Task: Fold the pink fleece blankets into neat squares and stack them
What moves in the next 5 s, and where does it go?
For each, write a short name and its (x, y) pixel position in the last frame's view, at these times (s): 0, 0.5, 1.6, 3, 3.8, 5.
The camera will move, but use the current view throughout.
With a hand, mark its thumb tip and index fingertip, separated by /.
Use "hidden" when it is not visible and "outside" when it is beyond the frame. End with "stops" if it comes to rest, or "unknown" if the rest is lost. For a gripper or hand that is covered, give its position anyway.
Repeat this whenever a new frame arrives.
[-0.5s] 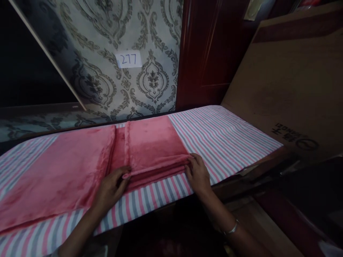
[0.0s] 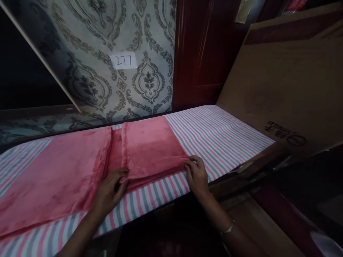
pink fleece blanket: (101, 166) (97, 167) (111, 150) (104, 163) (103, 166) (101, 166)
left hand: (126, 181)/(128, 176) (125, 183)/(128, 177) (164, 118)/(161, 117) (147, 176)/(149, 177) (135, 180)/(141, 177) (149, 177)/(151, 178)
right hand: (188, 165)/(183, 162) (187, 165)/(182, 162) (190, 166)/(186, 165) (185, 171)/(177, 169) (178, 165)/(172, 163) (156, 149)/(149, 150)

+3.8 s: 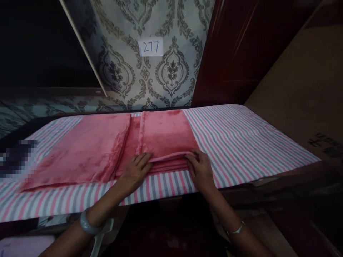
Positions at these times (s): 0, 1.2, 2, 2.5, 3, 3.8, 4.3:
left hand: (147, 166)/(152, 164) (160, 166)/(161, 167) (160, 169)/(161, 171) (159, 170)/(163, 168) (156, 166)/(162, 164) (144, 168)/(151, 163) (143, 170)/(148, 163)
right hand: (191, 161)/(185, 157) (170, 141)/(163, 140) (161, 112)/(160, 112) (161, 113)/(160, 114) (178, 151)/(173, 143) (202, 164)/(193, 153) (201, 165)/(193, 155)

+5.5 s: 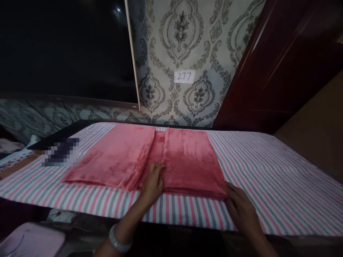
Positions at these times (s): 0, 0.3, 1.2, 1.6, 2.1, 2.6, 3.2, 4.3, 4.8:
left hand: (159, 178)/(166, 167) (161, 171)/(160, 172) (162, 162)/(161, 159) (177, 163)/(171, 148) (180, 148)/(174, 138) (179, 136)/(172, 131) (178, 136)/(170, 131) (159, 151)/(154, 141) (172, 182)/(171, 165)
right hand: (227, 195)/(218, 184) (227, 195)/(224, 181) (230, 188)/(229, 175) (196, 164)/(201, 150) (204, 146)/(202, 140) (189, 142)/(191, 136) (190, 144)/(191, 137) (175, 145)/(175, 137) (169, 152)/(167, 143)

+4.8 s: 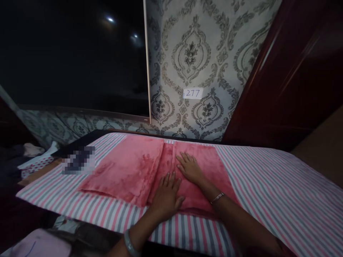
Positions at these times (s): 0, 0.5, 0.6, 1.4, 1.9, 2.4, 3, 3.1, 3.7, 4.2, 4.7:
pink fleece blanket: (159, 173) (159, 173) (159, 173) (162, 179) (153, 175) (155, 175) (165, 176) (164, 178) (159, 173) (191, 169) (191, 170)
left hand: (182, 198)/(180, 180) (159, 198)/(164, 185) (135, 181)/(139, 172) (95, 181)/(93, 178) (95, 183)/(93, 179) (95, 183)/(93, 180) (94, 180)/(91, 178) (94, 180)/(90, 177) (118, 173)/(112, 160) (203, 172)/(211, 155) (235, 218)/(239, 201)
right hand: (178, 165)/(176, 156) (179, 166)/(176, 158) (179, 166)/(176, 158) (157, 149)/(153, 146) (126, 145)/(113, 140) (122, 150)/(119, 151) (125, 147)/(122, 148) (126, 145)/(122, 147) (153, 128)/(146, 126) (200, 124)/(196, 122) (220, 152)/(214, 150)

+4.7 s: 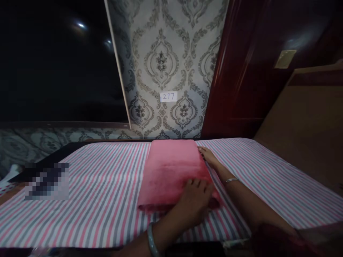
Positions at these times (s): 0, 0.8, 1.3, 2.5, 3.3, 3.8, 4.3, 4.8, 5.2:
pink fleece blanket: (175, 171) (176, 171) (180, 172) (185, 184) (173, 177) (170, 172) (171, 173) (168, 161) (169, 177)
left hand: (211, 206)/(214, 190) (203, 197)/(209, 187) (148, 177)/(146, 174) (163, 158)/(161, 156) (159, 159)/(153, 149) unknown
right hand: (197, 150)/(193, 148) (199, 151)/(198, 146) (211, 172)/(206, 167) (226, 186)/(219, 176) (215, 198)/(205, 178) (197, 156)/(196, 154) unknown

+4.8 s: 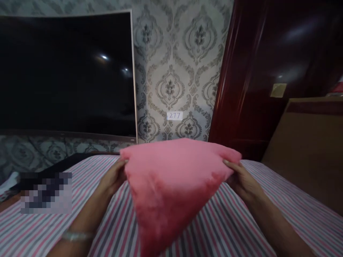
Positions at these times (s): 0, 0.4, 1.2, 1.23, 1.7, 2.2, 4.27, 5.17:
pink fleece blanket: (174, 177) (174, 197) (173, 204) (173, 205) (173, 206) (173, 206) (172, 202) (173, 202)
left hand: (133, 166)/(133, 162) (140, 186)/(138, 184) (133, 202)/(129, 201) (133, 202)/(130, 202) (135, 198)/(135, 200) (135, 199)/(132, 199) (126, 231)/(126, 224) (139, 248)/(131, 234)
right hand: (219, 163)/(219, 158) (225, 200)/(218, 202) (223, 210)/(220, 210) (222, 207)/(219, 209) (213, 194)/(209, 200) unknown

